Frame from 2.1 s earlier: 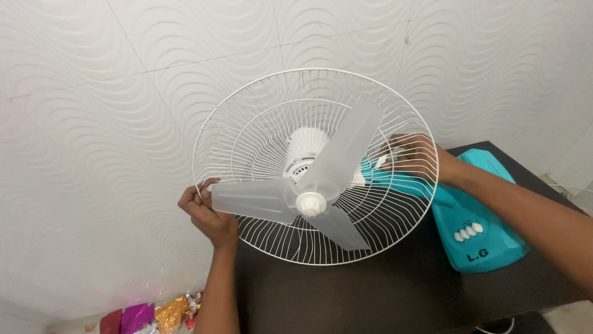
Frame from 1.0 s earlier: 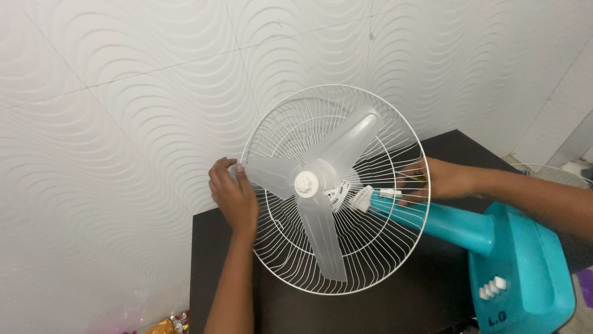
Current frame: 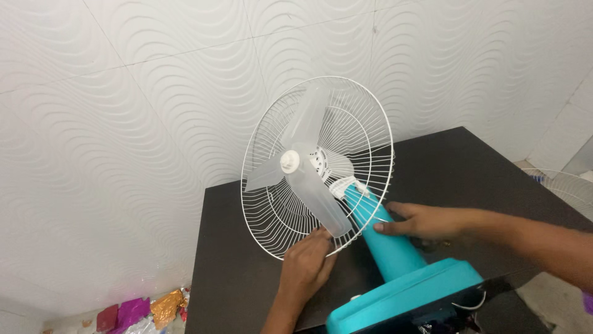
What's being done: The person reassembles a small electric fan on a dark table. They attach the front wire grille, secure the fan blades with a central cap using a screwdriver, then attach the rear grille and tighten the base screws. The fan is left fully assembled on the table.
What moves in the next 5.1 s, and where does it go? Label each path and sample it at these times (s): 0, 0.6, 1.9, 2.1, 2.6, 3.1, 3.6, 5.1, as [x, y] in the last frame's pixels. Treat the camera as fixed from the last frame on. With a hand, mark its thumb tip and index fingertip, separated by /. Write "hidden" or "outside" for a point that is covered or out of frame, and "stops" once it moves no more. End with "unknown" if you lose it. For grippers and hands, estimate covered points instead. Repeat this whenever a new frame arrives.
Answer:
teal and white table fan: [345, 190] [316, 196] [360, 181] [362, 184] [355, 179] [356, 182] [364, 185] [332, 136]
yellow-handled screwdriver: [412, 203] [364, 235] [335, 238] [344, 236] [435, 178] hidden hidden [423, 118]
left hand: [333, 250]/[329, 238] [289, 257]/[287, 252] [243, 249]/[219, 215] [315, 270]/[248, 244] [339, 223]/[309, 192] [321, 221]/[306, 203] [317, 218]/[304, 188] [309, 141]/[305, 131]
right hand: [379, 227]/[387, 216] [336, 238]/[348, 203] [324, 218]/[357, 206] [326, 226]/[358, 207] [409, 172]/[425, 165] [402, 180]/[401, 181] [423, 189]/[430, 197] [360, 103]/[392, 133]

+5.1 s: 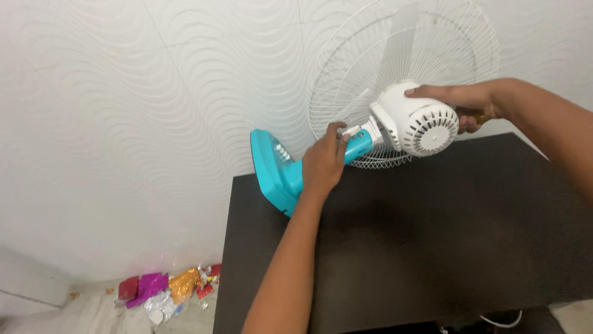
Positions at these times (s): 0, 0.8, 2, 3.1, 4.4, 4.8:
yellow-handled screwdriver: [480, 118] [468, 125] [475, 122] [477, 122] stops
left hand: [348, 135]/[343, 125] [351, 129]/[352, 123] [349, 137]/[353, 124] [351, 134]/[356, 125] [339, 139]/[348, 136] [368, 140]/[361, 138]

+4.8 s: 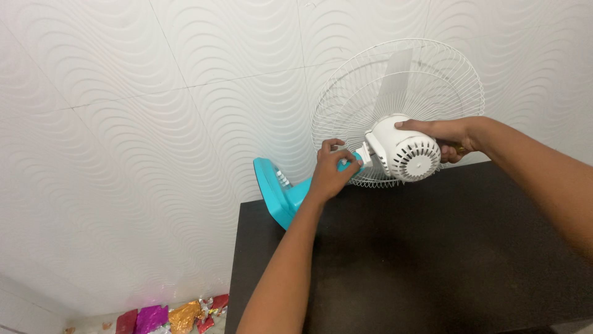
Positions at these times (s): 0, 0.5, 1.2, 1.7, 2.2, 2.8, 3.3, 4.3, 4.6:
teal and white table fan: [366, 154] [367, 153] [366, 155] [366, 156] [367, 157] [367, 157] [373, 174] [372, 197] [363, 199]
left hand: [361, 164]/[354, 163] [347, 160]/[344, 158] [350, 154]/[340, 160] [351, 153]/[341, 156] [354, 160]/[339, 165] [355, 163]/[338, 165] [355, 203]/[341, 175] [337, 213]/[340, 194] [325, 222]/[328, 200]
right hand: [400, 128]/[429, 160] [401, 128]/[428, 161] [400, 130]/[430, 161] [400, 132]/[429, 164] [401, 132]/[427, 164] [401, 133]/[428, 164] [412, 164]/[429, 188] [418, 212]/[427, 203] [422, 208]/[430, 203]

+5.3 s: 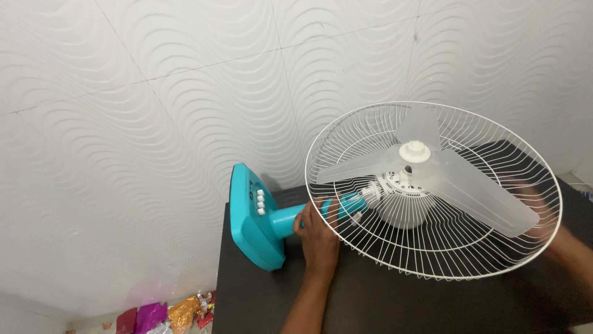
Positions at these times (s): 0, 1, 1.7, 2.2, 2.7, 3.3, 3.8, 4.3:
teal and white table fan: [374, 192] [375, 193] [375, 190] [382, 188] [391, 196] [433, 219] [448, 231] [468, 227]
yellow-handled screwdriver: hidden hidden hidden hidden hidden outside [585, 322] outside
left hand: [335, 220]/[335, 196] [337, 223]/[337, 199] [295, 238]/[293, 226] [233, 191]/[262, 181] [261, 253]/[269, 223] [373, 305]/[343, 263] [449, 323]/[416, 302] [476, 319]/[443, 300]
right hand: [456, 191]/[459, 195] [491, 229]/[487, 214] [461, 283]/[469, 264] [482, 266]/[471, 247] [517, 225]/[505, 209] outside outside/[576, 322] outside

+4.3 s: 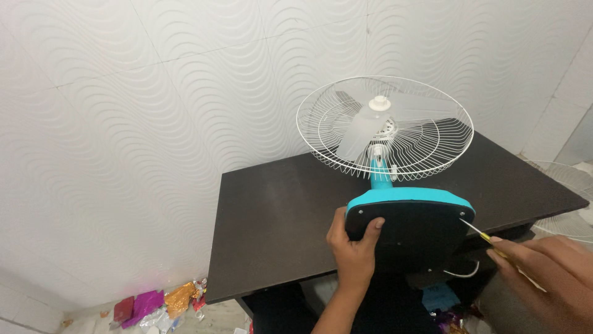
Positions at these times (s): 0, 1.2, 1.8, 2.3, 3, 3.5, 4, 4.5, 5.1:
teal and white table fan: [380, 160] [379, 163] [370, 174] [370, 171] [391, 173] [396, 168] [381, 154] [363, 159] [348, 153]
yellow-handled screwdriver: [496, 245] [505, 234] [491, 214] [505, 220] [534, 240] [527, 224] [513, 237] [496, 211] [506, 188]
left hand: [383, 217]/[368, 215] [414, 233]/[394, 227] [421, 233]/[399, 220] [420, 230]/[397, 219] [472, 263]/[439, 242] [455, 261]/[444, 219] [373, 232]/[370, 232] [360, 246]/[355, 241] [315, 182]/[300, 170]
right hand: [497, 267]/[494, 244] [504, 267]/[506, 246] [501, 249]/[494, 216] [497, 225]/[498, 219] [486, 256]/[553, 192] [489, 211]/[554, 165] [495, 219]/[530, 201] [468, 208]/[491, 205] [465, 178]/[504, 154]

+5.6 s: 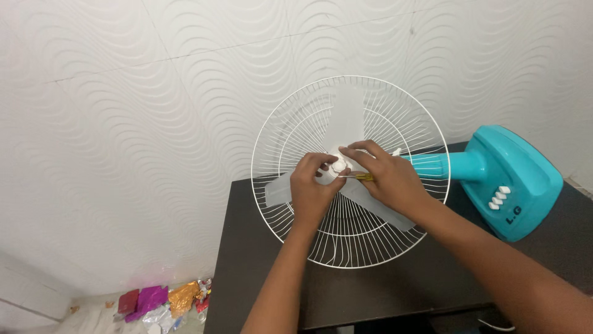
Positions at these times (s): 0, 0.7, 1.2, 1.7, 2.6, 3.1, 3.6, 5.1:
yellow-handled screwdriver: [359, 176] [339, 178] [337, 181] [335, 184] [337, 175] [333, 168] hidden [334, 167]
left hand: [348, 173]/[334, 161] [357, 193]/[317, 156] [360, 192]/[324, 168] [360, 192]/[324, 171] [363, 192]/[326, 170] [357, 190]/[326, 171] [363, 189]/[326, 169] [365, 191]/[323, 167]
right hand: [353, 180]/[342, 150] [350, 176]/[333, 163] [351, 182]/[340, 167] [350, 179]/[342, 165] [340, 180]/[341, 160] [329, 171]/[348, 167] [352, 183]/[338, 159] [341, 174]/[340, 162]

